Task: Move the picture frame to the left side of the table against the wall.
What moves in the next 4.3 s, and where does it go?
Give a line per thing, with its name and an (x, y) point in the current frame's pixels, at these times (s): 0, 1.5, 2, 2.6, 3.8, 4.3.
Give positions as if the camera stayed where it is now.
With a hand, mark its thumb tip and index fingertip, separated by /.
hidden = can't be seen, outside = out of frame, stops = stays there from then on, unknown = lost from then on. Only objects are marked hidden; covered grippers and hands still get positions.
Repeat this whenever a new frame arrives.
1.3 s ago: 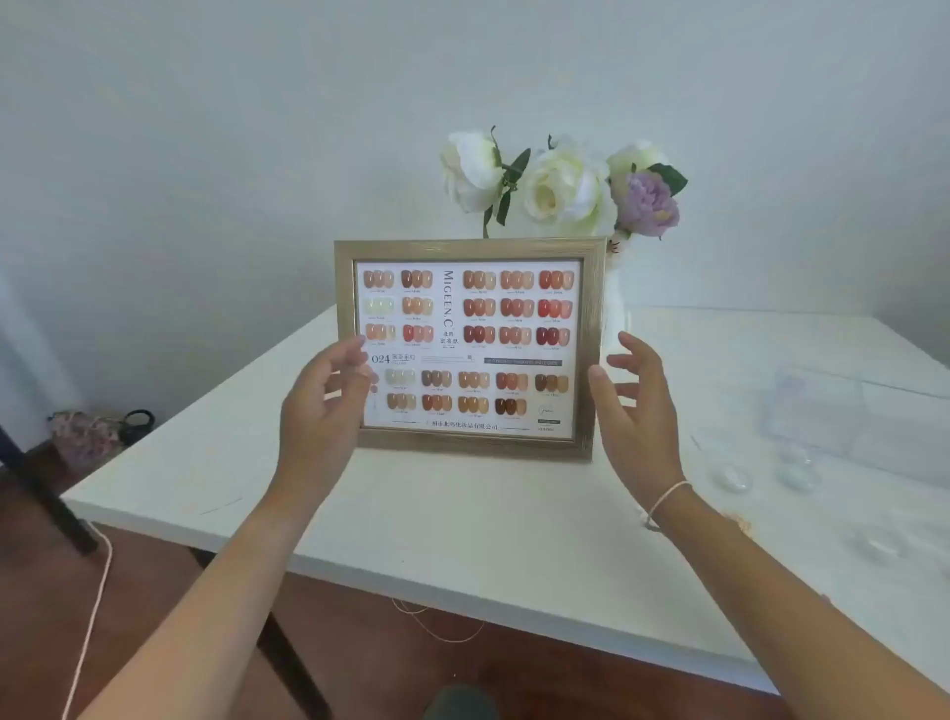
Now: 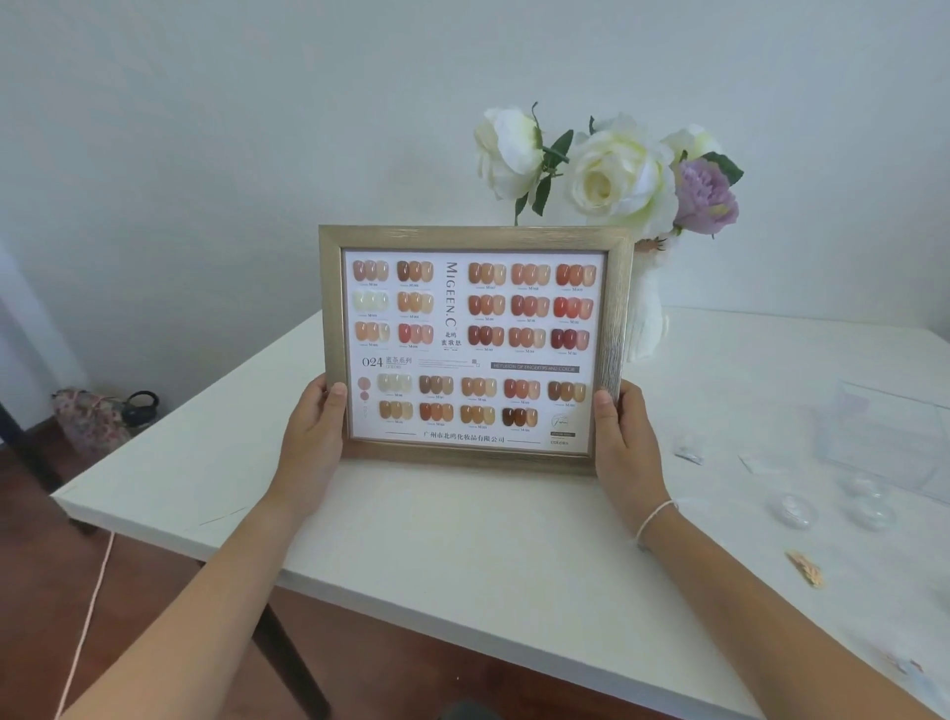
gold picture frame with nail color chart: (473, 349) (387, 256) (408, 267) stops
left hand: (337, 384)/(357, 375) (293, 286)/(304, 283) (318, 293)/(328, 286) (321, 297)/(332, 291) (309, 339)/(307, 323) (347, 386)/(357, 373)
right hand: (602, 391)/(592, 397) (469, 270)/(464, 272) (485, 281)/(480, 283) (485, 286)/(484, 283) (506, 329)/(506, 325) (519, 389)/(516, 393)

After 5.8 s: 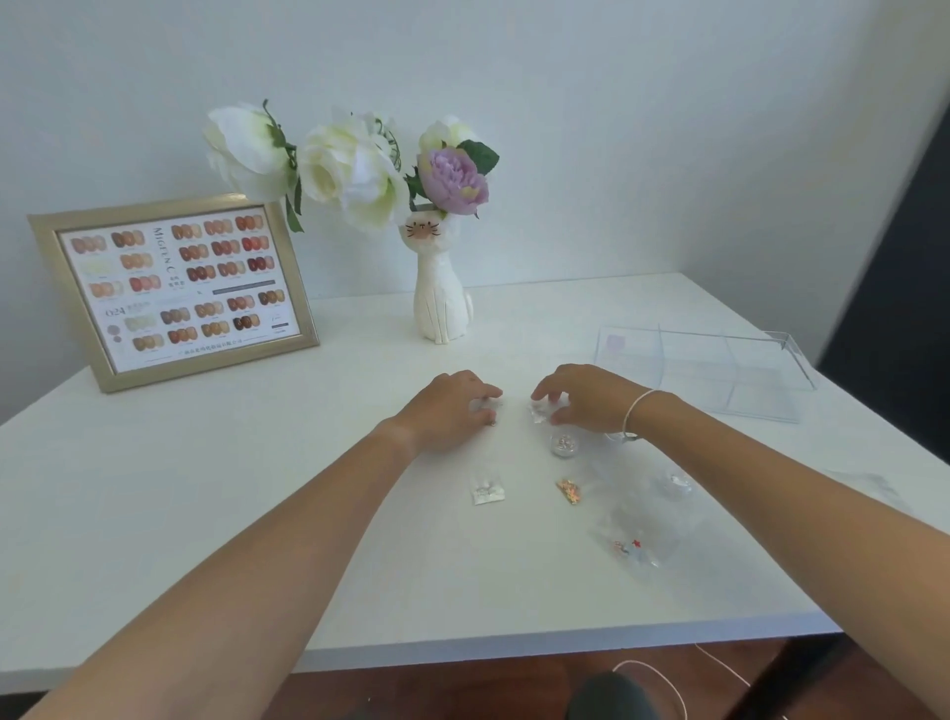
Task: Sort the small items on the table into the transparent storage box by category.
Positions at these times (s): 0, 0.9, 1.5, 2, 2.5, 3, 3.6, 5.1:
small bag of silver studs: (484, 404) (569, 339) (628, 388) (628, 388) (628, 388) hidden hidden hidden
small bag of silver studs: (546, 410) (659, 336) (675, 318) (635, 350) hidden hidden hidden hidden
small bag of pale metallic charms: (487, 488) (487, 488) (487, 488) (487, 488) (487, 488) (489, 489) (486, 486) (628, 376)
small bag of orange charms: (570, 490) (570, 490) (570, 490) (570, 490) (570, 490) (570, 490) (574, 486) (678, 326)
left hand: (493, 412)/(499, 393) (568, 325)/(576, 321) (620, 337)/(624, 322) (552, 374)/(569, 362) (512, 454)/(527, 441) (500, 474)/(509, 457) (488, 457)/(505, 458) (618, 328)/(633, 332)
right hand: (549, 417)/(532, 397) (675, 318)/(646, 315) (688, 302)/(672, 300) (639, 333)/(622, 336) (633, 332)/(609, 340) (578, 455)/(561, 457) (574, 495)/(557, 474) (705, 308)/(694, 294)

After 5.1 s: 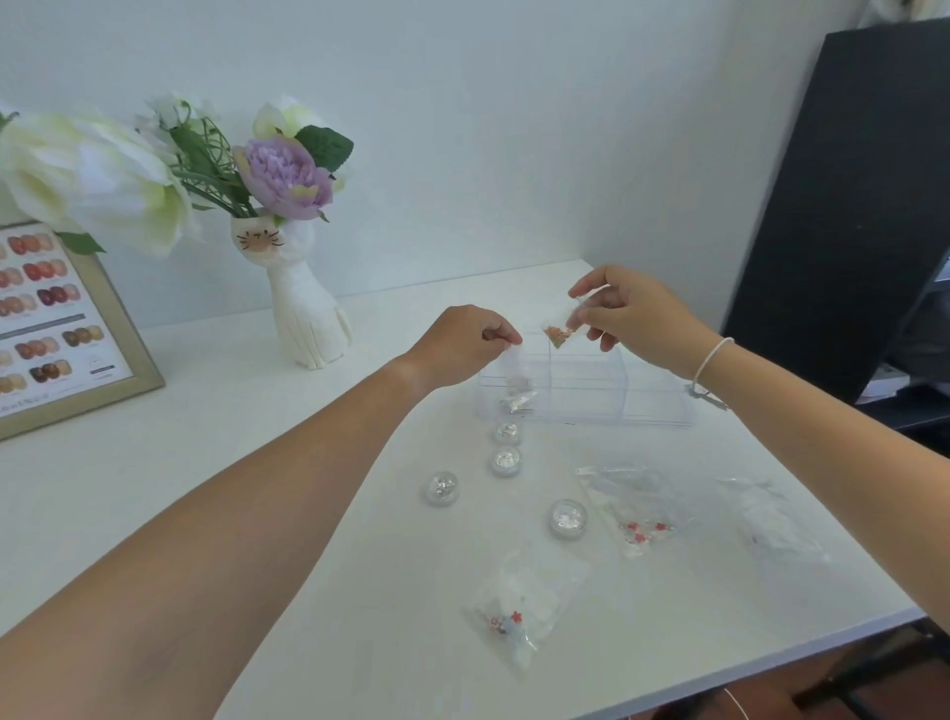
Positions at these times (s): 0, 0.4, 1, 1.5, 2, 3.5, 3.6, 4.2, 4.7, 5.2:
small bag of orange charms: (560, 334) (532, 351) (521, 405) stops
small round clear jar: (441, 488) (441, 488) (441, 488) (441, 489) (448, 477) (567, 361) (567, 364) (563, 372) stops
small round clear jar: (567, 518) (567, 518) (567, 518) (567, 518) (562, 511) (677, 367) (677, 370) (632, 343) (593, 359) (593, 368)
left hand: (500, 339)/(518, 341) (476, 352)/(498, 340) (459, 464)/(473, 452) (450, 505)/(463, 484) (448, 490)/(466, 477) (570, 361)/(571, 354) (570, 363)/(573, 356) (567, 346)/(571, 341) (513, 421)/(515, 415) (513, 463)/(522, 453)
right hand: (586, 311)/(572, 296) (552, 317)/(527, 315) (534, 344)/(518, 343) (544, 510)/(528, 488) (551, 531)/(530, 505) (665, 373)/(668, 355) (665, 374)/(667, 359) (620, 347)/(623, 331) (588, 361)/(594, 350) (587, 373)/(593, 362)

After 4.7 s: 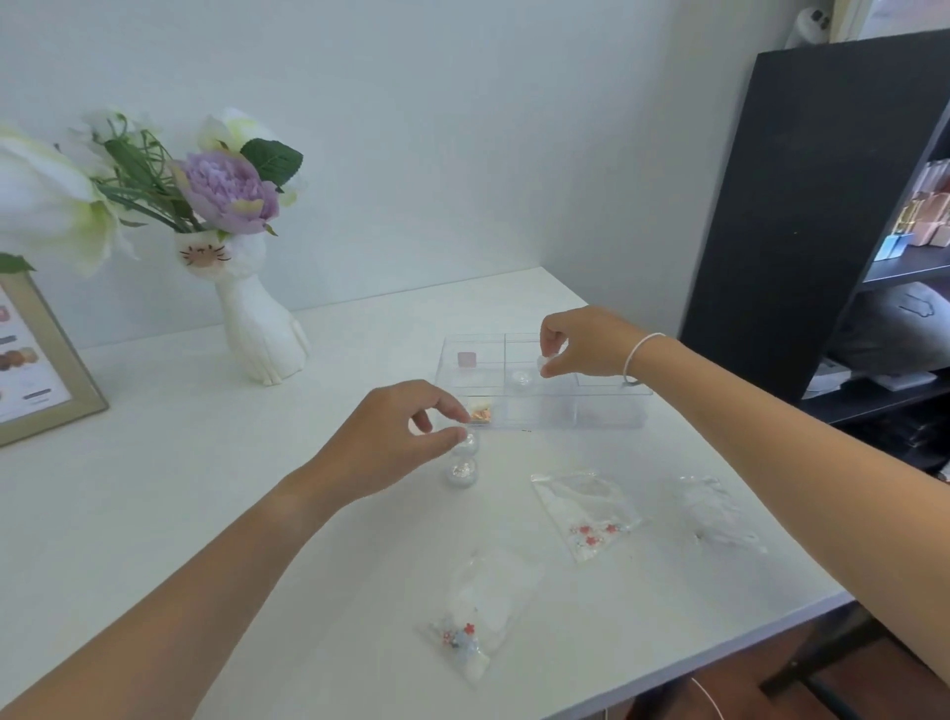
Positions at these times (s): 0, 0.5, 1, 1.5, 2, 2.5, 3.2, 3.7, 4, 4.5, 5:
small round clear jar: (462, 472) (464, 469) (459, 474) (411, 490) (415, 471) (503, 365) (521, 388) (522, 393) (520, 404) stops
small round clear jar: (466, 444) (466, 444) (466, 444) (460, 449) (482, 443) (575, 347) (590, 352) (578, 349) (562, 359) (555, 387) (557, 400)
left hand: (465, 430)/(467, 424) (468, 473)/(476, 462) (461, 477)/(468, 469) (412, 499)/(421, 493) (417, 480)/(426, 471) (507, 368)/(508, 365) (525, 387)/(523, 382) (529, 392)/(524, 388) (522, 373)/(530, 370) (456, 379)/(462, 363) (448, 381)/(454, 364)
right hand: (543, 367)/(548, 357) (543, 379)/(548, 368) (512, 367)/(513, 371) (459, 459)/(445, 435) (473, 450)/(472, 436) (568, 349)/(573, 340) (585, 351)/(594, 347) (571, 349)/(583, 348) (557, 359)/(564, 356) (547, 392)/(550, 381) (554, 406)/(555, 392)

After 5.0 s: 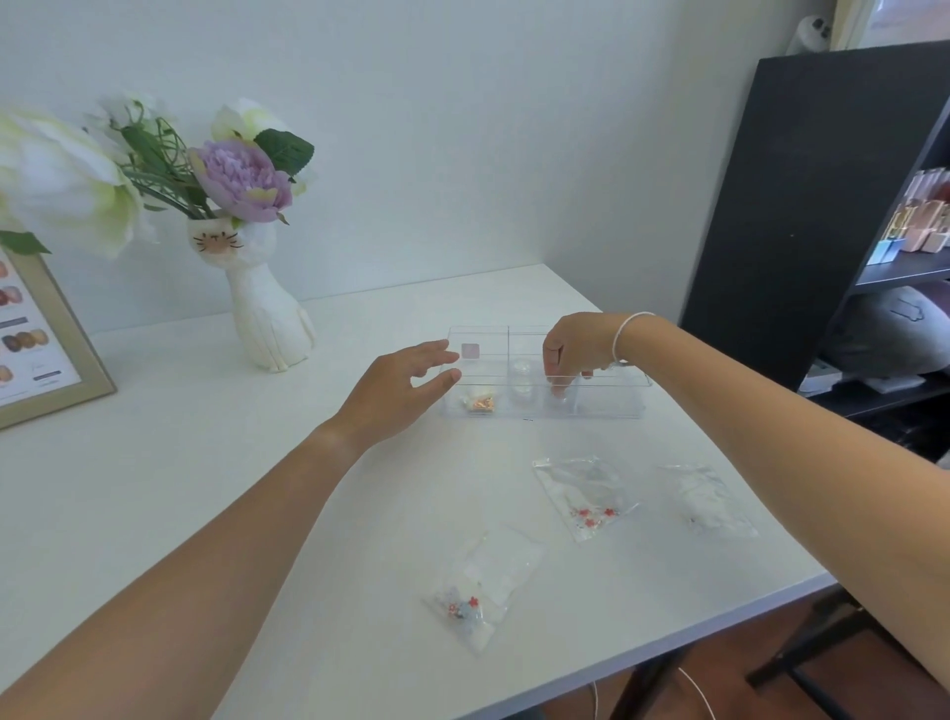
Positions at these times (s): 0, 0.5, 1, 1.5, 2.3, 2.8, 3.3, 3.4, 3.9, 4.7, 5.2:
clear bag with red flower charms: (585, 496) (585, 496) (585, 496) (600, 486) (621, 323) (619, 343) (607, 363) (608, 363) (613, 380) stops
clear bag with blue and red charms: (481, 588) (481, 588) (481, 588) (479, 583) (524, 472) (546, 451) (556, 434) (558, 433) (567, 408) (605, 323) (614, 321)
clear bag with tiny silver pieces: (705, 499) (705, 499) (705, 499) (705, 499) (705, 499) (705, 499) (705, 499) (705, 499) (705, 499) (709, 495) (702, 454)
left hand: (455, 369)/(460, 353) (450, 370)/(458, 356) (509, 544)/(523, 514) (510, 553)/(512, 524) (514, 421)/(524, 409) (534, 402)/(539, 387) (543, 389)/(550, 376) (545, 389)/(552, 375) (549, 364)/(556, 348) (578, 296)/(587, 278) (587, 292)/(602, 275)
right hand: (556, 396)/(558, 382) (567, 384)/(566, 382) (569, 484)/(559, 443) (580, 466)/(596, 447) (638, 318)/(636, 311) (623, 314)/(623, 325) (619, 339)/(605, 338) (617, 340)/(604, 335) (627, 314)/(622, 318) (692, 505)/(685, 469) (693, 423)/(690, 420)

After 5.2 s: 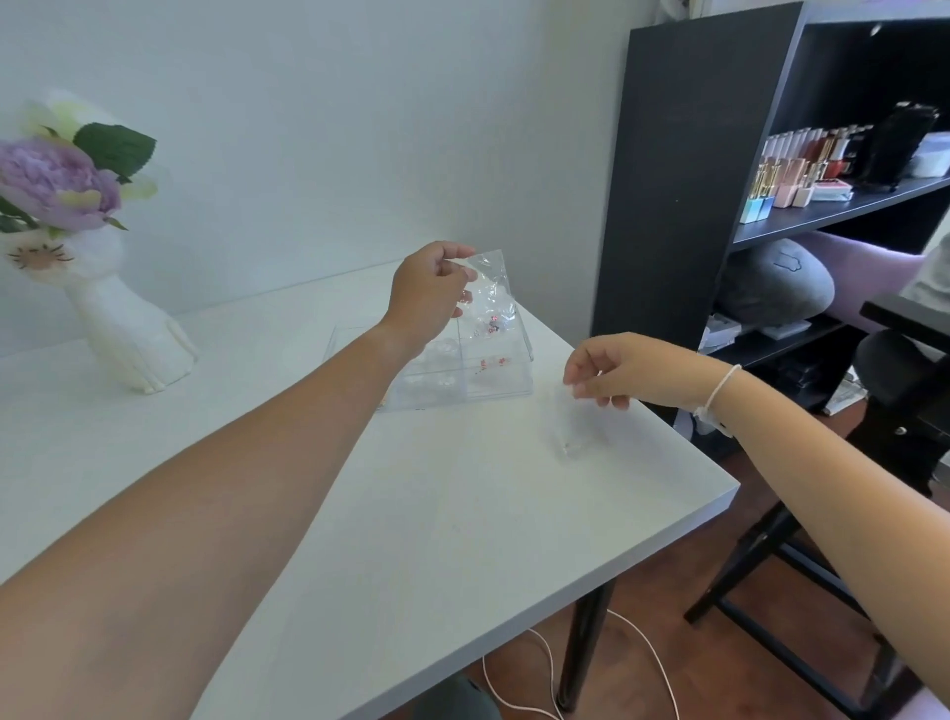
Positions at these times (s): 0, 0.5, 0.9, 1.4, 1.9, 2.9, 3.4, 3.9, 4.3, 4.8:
clear bag with blue and red charms: (487, 300) (495, 358) (495, 358) hidden hidden hidden hidden hidden hidden hidden
clear bag with tiny silver pieces: (576, 420) (560, 313) (524, 295) (500, 334) hidden hidden hidden hidden hidden hidden
transparent divided storage box: (435, 364) (435, 364) (435, 364) (435, 364) (431, 361) (399, 338) (363, 301) (357, 285) stops
left hand: (460, 273)/(474, 254) (466, 308)/(479, 302) (413, 302)/(425, 289) (353, 357)/(338, 329) (337, 345)/(332, 336) (302, 346)/(305, 349) (284, 309)/(286, 305) (291, 289)/(303, 283) (300, 280)/(300, 286) (305, 280)/(296, 290)
right hand: (571, 391)/(567, 389) (568, 292)/(568, 286) (526, 269)/(520, 262) (492, 308)/(496, 301) (512, 301)/(517, 299) (482, 297)/(477, 290) (429, 265)/(415, 266) (420, 249)/(412, 243) (414, 244)/(411, 243) (412, 243)/(411, 244)

